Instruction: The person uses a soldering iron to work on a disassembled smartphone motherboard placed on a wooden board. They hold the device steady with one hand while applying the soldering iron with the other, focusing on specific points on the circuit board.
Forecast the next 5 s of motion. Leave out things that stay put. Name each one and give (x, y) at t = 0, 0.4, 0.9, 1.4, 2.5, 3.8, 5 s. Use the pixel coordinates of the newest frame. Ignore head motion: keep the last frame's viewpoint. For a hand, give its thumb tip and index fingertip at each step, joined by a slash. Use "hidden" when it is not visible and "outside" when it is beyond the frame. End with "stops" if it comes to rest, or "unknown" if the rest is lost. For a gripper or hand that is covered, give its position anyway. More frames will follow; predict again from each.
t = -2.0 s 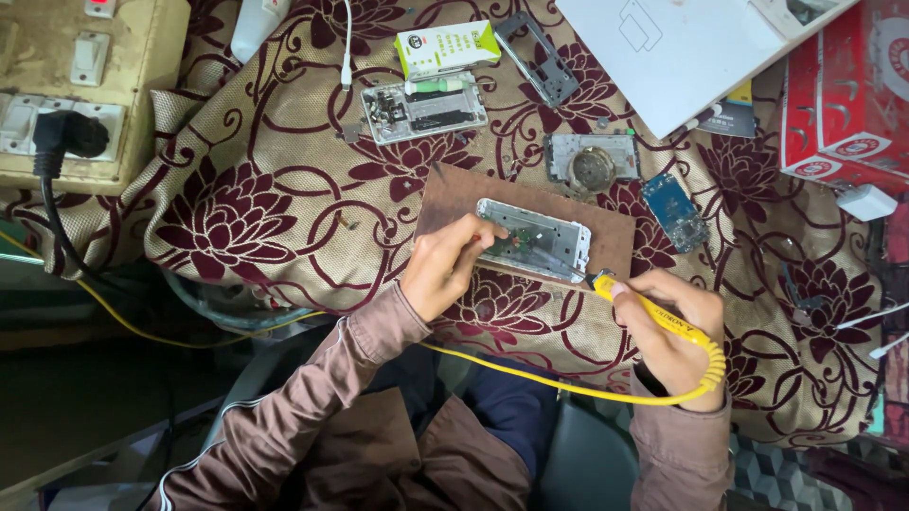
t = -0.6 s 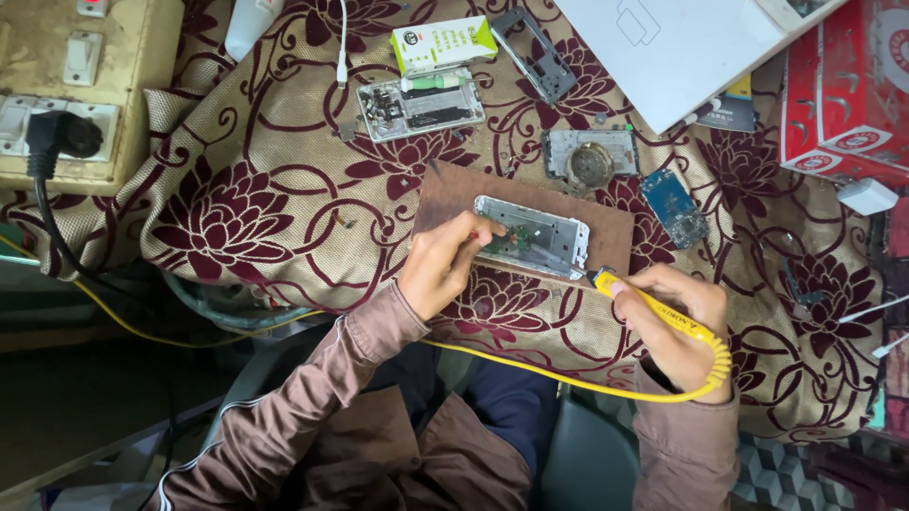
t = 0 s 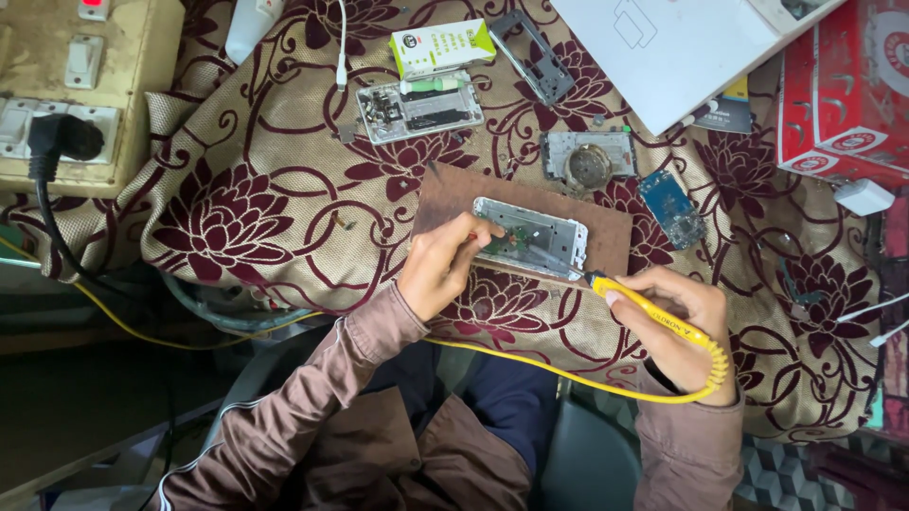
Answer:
right hand: (612, 301)/(613, 287) (620, 288)/(622, 303) (624, 287)/(622, 307) (608, 298)/(608, 297) (612, 299)/(612, 295) (620, 286)/(623, 304) (628, 278)/(627, 307)

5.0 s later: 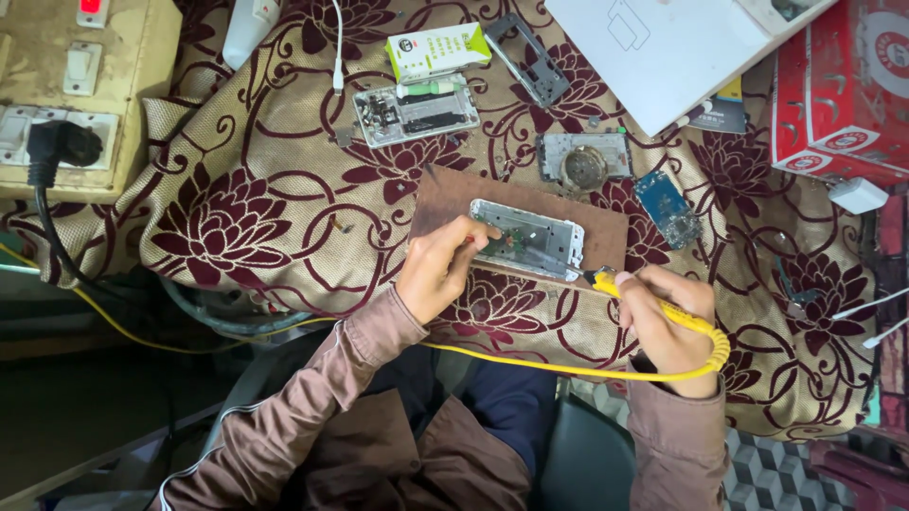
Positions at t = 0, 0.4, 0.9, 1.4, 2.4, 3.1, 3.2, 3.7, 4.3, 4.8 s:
right hand: (624, 279)/(624, 308) (643, 278)/(639, 299) (633, 277)/(626, 300) (634, 276)/(630, 303) (635, 277)/(625, 303) (612, 297)/(612, 304) (617, 286)/(616, 306) (630, 276)/(629, 308) (610, 299)/(608, 297) (635, 272)/(627, 298)

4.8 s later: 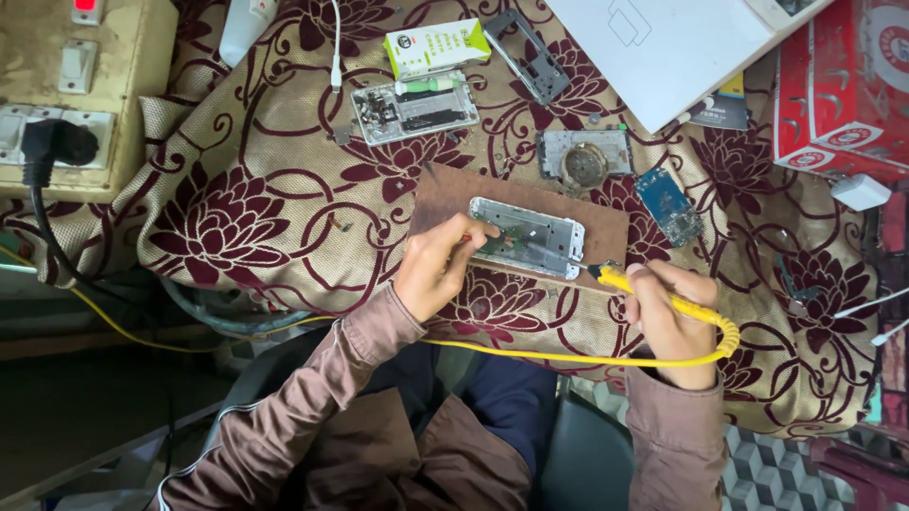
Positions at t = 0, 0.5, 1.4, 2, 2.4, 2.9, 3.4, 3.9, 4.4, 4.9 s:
yellow soldering iron: (648, 291) (652, 298) (638, 301) (624, 310) (629, 306) (634, 300) (628, 305) (638, 300) stops
right hand: (637, 270)/(628, 296) (637, 281)/(631, 301) (621, 276)/(623, 310) (593, 300)/(599, 307) (603, 287)/(614, 308) (614, 281)/(625, 309) (599, 300)/(599, 296) (620, 277)/(625, 311) (609, 291)/(612, 304) (613, 300)/(617, 275)

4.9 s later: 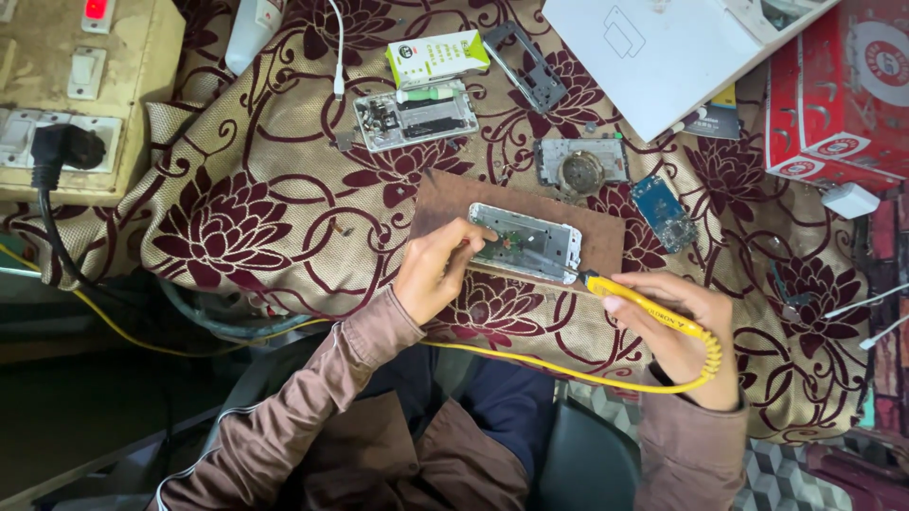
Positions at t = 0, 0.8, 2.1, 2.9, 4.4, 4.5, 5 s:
yellow soldering iron: (635, 299) (638, 302) (630, 308) (616, 322) (571, 337) (586, 335) (616, 324)
right hand: (611, 304)/(615, 280) (626, 280)/(621, 301) (615, 298)/(616, 301) (605, 305)/(612, 309) (558, 310)/(565, 328) (574, 312)/(581, 321) (609, 303)/(615, 317)

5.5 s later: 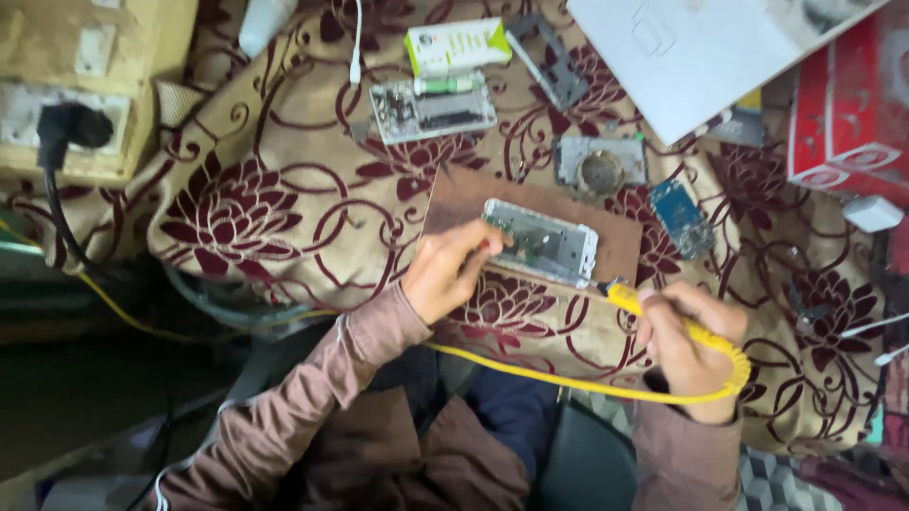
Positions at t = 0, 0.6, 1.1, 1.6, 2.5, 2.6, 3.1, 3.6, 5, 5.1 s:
right hand: (648, 294)/(647, 323) (635, 310)/(635, 314) (651, 291)/(649, 319) (652, 298)/(652, 320) (665, 286)/(648, 303) (663, 286)/(650, 311) (647, 300)/(645, 308) (643, 305)/(642, 303) (641, 304)/(641, 310) (639, 306)/(636, 310)

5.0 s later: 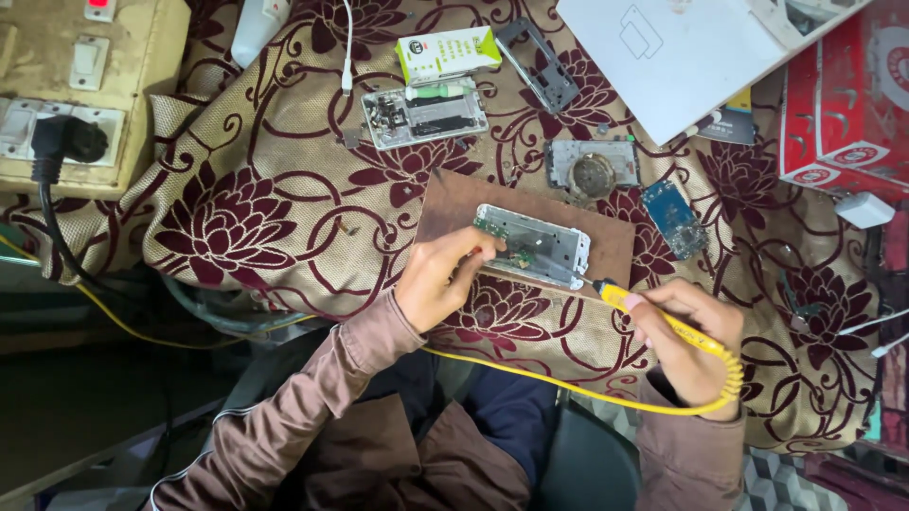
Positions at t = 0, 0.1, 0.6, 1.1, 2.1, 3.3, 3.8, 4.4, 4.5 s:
right hand: (635, 303)/(634, 309) (632, 305)/(630, 309) (622, 307)/(622, 313) (632, 296)/(632, 323) (620, 310)/(623, 327) (635, 294)/(631, 317) stops

